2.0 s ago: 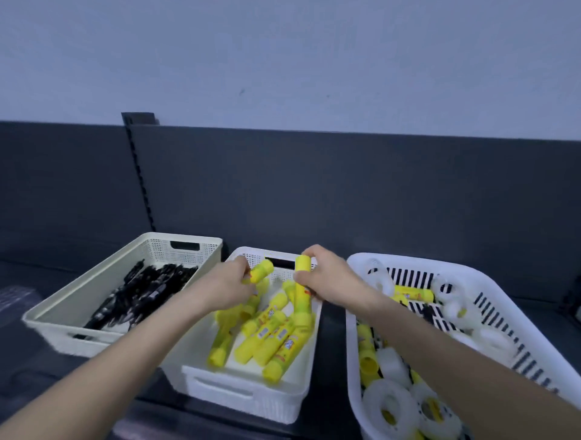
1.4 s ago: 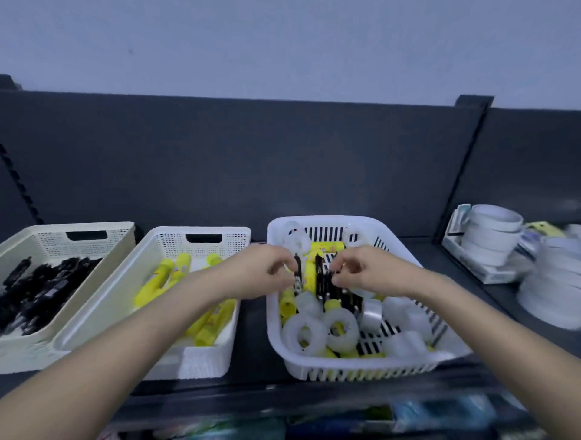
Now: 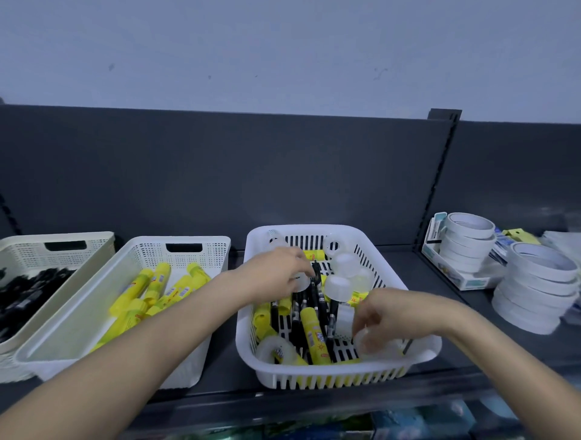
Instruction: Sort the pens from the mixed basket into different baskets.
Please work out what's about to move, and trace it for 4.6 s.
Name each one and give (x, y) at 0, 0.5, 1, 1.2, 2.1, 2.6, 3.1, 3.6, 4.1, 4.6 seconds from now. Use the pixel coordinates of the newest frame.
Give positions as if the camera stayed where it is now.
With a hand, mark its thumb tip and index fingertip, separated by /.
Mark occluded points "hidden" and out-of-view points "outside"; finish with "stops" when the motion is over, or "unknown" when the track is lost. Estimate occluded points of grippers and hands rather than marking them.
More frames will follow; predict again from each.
yellow glue stick: (314, 335) (312, 327) (278, 279) (265, 271) (182, 262) hidden hidden hidden hidden hidden
bunch of yellow glue sticks: hidden (370, 358) (373, 354) (338, 311) (250, 262) hidden hidden hidden hidden hidden
bunch of yellow glue sticks: hidden hidden hidden hidden hidden hidden hidden (330, 275) (335, 285) (343, 258)
clear tape roll: (298, 279) (290, 262) (290, 262) (290, 262) (290, 262) (290, 262) (288, 262) (294, 281) (281, 323) (281, 323)
clear tape roll: (338, 288) (338, 288) (338, 288) (338, 288) (338, 288) (338, 288) (336, 284) (328, 311) (314, 319) (314, 319)
left hand: (298, 278)/(317, 272) (300, 324)/(311, 311) (270, 288)/(275, 275) (259, 281)/(263, 271) (181, 273)/(169, 273) (137, 258)/(133, 249) (279, 258)/(283, 237) (298, 294)/(299, 286) (307, 282)/(297, 289) (291, 255)/(292, 258)
right hand: (355, 343)/(354, 345) (358, 310)/(356, 314) (340, 356)/(362, 362) (310, 296)/(333, 307) (232, 260)/(234, 257) (189, 265)/(196, 248) (342, 273)/(343, 258) (331, 319)/(316, 298) (337, 295)/(347, 288) (332, 265)/(336, 242)

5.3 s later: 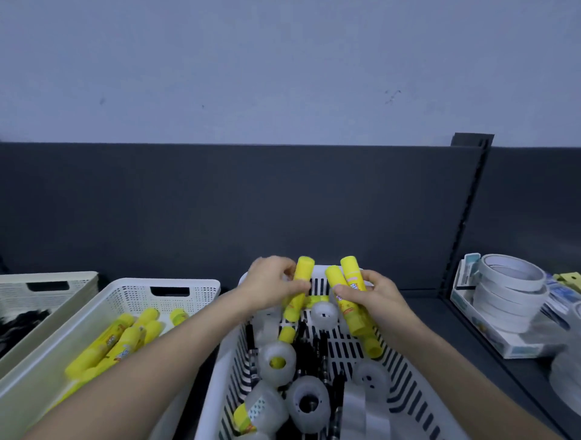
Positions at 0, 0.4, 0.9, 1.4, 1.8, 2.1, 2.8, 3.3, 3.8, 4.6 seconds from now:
yellow glue stick: (299, 289) (160, 293) hidden hidden hidden hidden hidden hidden hidden hidden
bunch of yellow glue sticks: (354, 304) (238, 310) hidden hidden hidden hidden hidden hidden hidden hidden
yellow glue stick: (316, 300) (316, 300) (316, 300) (316, 300) (316, 300) (314, 300) (324, 304) (267, 269) (131, 300) hidden
yellow glue stick: hidden hidden (354, 344) (354, 344) (362, 327) (352, 346) (358, 289) (317, 268) (173, 302) hidden
clear tape roll: (308, 403) (308, 403) (308, 403) (308, 403) (308, 403) (308, 403) (308, 403) (308, 403) (308, 403) (310, 419)
left hand: (312, 282)/(295, 286) (182, 273)/(159, 290) (122, 292)/(85, 315) (246, 297)/(251, 300) (304, 356)/(281, 357) (301, 296)/(297, 305) (320, 316)/(312, 306) (279, 274)/(266, 273) (131, 301)/(124, 302) (260, 362)/(278, 341)
right hand: (333, 287)/(339, 274) (213, 307)/(225, 284) (158, 307)/(175, 288) (319, 316)/(315, 318) (371, 343)/(374, 353) (348, 332)/(353, 328) (358, 304)/(351, 284) (313, 282)/(318, 241) (163, 307)/(177, 276) (304, 433)/(300, 383)

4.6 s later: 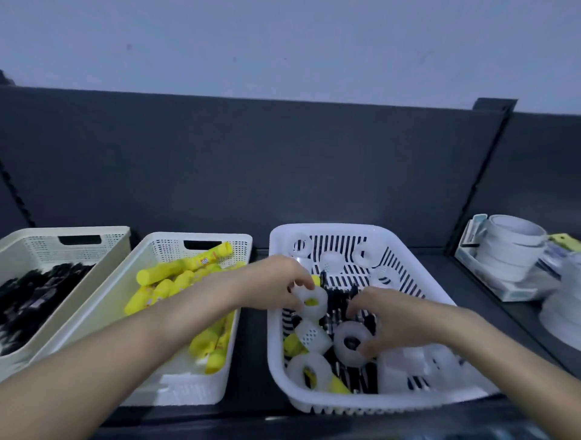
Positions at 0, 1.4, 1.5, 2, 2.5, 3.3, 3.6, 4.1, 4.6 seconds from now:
yellow glue stick: hidden (368, 289) (384, 327) (385, 277) (391, 287) (229, 293) (201, 322) hidden hidden
yellow glue stick: (316, 367) (316, 367) (316, 367) (327, 361) (328, 348) (158, 279) hidden hidden hidden
clear tape roll: (312, 337) (323, 337) (326, 316) hidden hidden hidden hidden hidden hidden
left hand: (306, 300)/(317, 284) (318, 345)/(333, 320) (323, 325)/(328, 296) (317, 334)/(317, 328) (313, 345)/(323, 336) (174, 279)/(147, 291) (196, 257)/(174, 269) (321, 292)/(314, 304) (350, 310)/(336, 312)
right hand: (350, 353)/(339, 318) (364, 299)/(358, 294) (381, 339)/(366, 324) (370, 290)/(374, 284) (376, 300)/(380, 297) (202, 259)/(209, 254) (263, 251)/(265, 255) (377, 299)/(371, 297) (385, 295)/(418, 298)

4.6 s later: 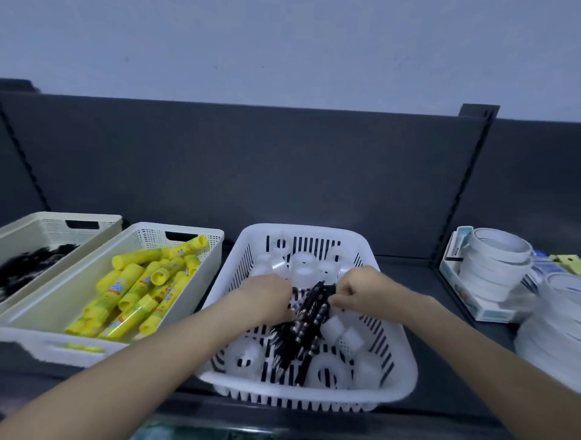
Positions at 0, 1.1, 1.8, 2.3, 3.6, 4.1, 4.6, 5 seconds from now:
bunch of black pens: (295, 328) (259, 275) (201, 231) (21, 228) outside hidden hidden hidden
bunch of black pens: (315, 313) (303, 337) (304, 245) (160, 223) (59, 260) hidden hidden hidden
left hand: (295, 307)/(276, 307) (270, 270)/(271, 271) (219, 225)/(219, 225) (68, 221)/(58, 220) (10, 225)/outside (48, 222)/(69, 221) (169, 258)/(189, 251) (259, 272)/(270, 268)
right hand: (330, 297)/(357, 301) (313, 315)/(310, 315) (292, 239)/(292, 246) (150, 211)/(143, 218) (53, 226)/(68, 228) (97, 238)/(125, 228) (247, 287)/(272, 276) (338, 302)/(354, 295)

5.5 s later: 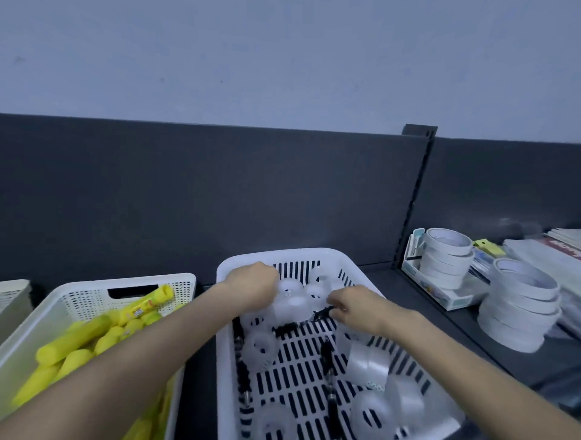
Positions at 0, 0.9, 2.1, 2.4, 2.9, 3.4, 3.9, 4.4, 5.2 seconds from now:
black pen: (241, 367) (238, 384) (259, 280) (228, 307) outside outside outside hidden hidden
bunch of black pens: (313, 318) (308, 353) (322, 264) (296, 264) (39, 316) outside outside hidden hidden
left hand: (261, 281)/(260, 290) (245, 309)/(235, 309) (255, 271)/(260, 275) (226, 284)/(228, 292) outside outside outside outside (193, 325)/(200, 327)
right hand: (332, 308)/(341, 316) (330, 325)/(329, 329) (343, 276)/(347, 285) (312, 281)/(306, 292) (36, 350)/(20, 371) outside outside outside (315, 354)/(327, 317)

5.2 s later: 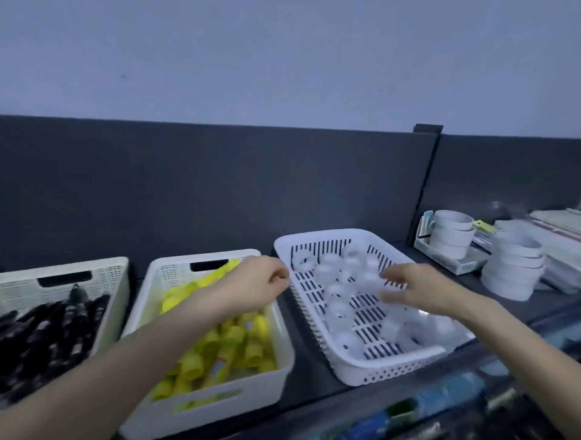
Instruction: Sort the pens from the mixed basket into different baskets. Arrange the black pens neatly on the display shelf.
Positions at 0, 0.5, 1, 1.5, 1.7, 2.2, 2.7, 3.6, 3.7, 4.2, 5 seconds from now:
cream basket of black pens: (56, 331) (56, 331) (56, 331) (56, 331) (56, 331) (56, 331) (56, 331) (18, 368) outside outside outside
left hand: (286, 275)/(286, 279) (351, 366)/(363, 319) (342, 282)/(335, 270) (340, 264)/(346, 264) (323, 259)/(325, 258) (228, 293)/(231, 284) outside outside outside outside outside
right hand: (374, 294)/(375, 272) (375, 316)/(354, 280) (378, 284)/(363, 270) (371, 271)/(361, 278) (368, 264)/(352, 258) (309, 278)/(290, 271) (121, 302)/(122, 286) (99, 312)/(99, 311) (88, 314)/(73, 317) outside outside

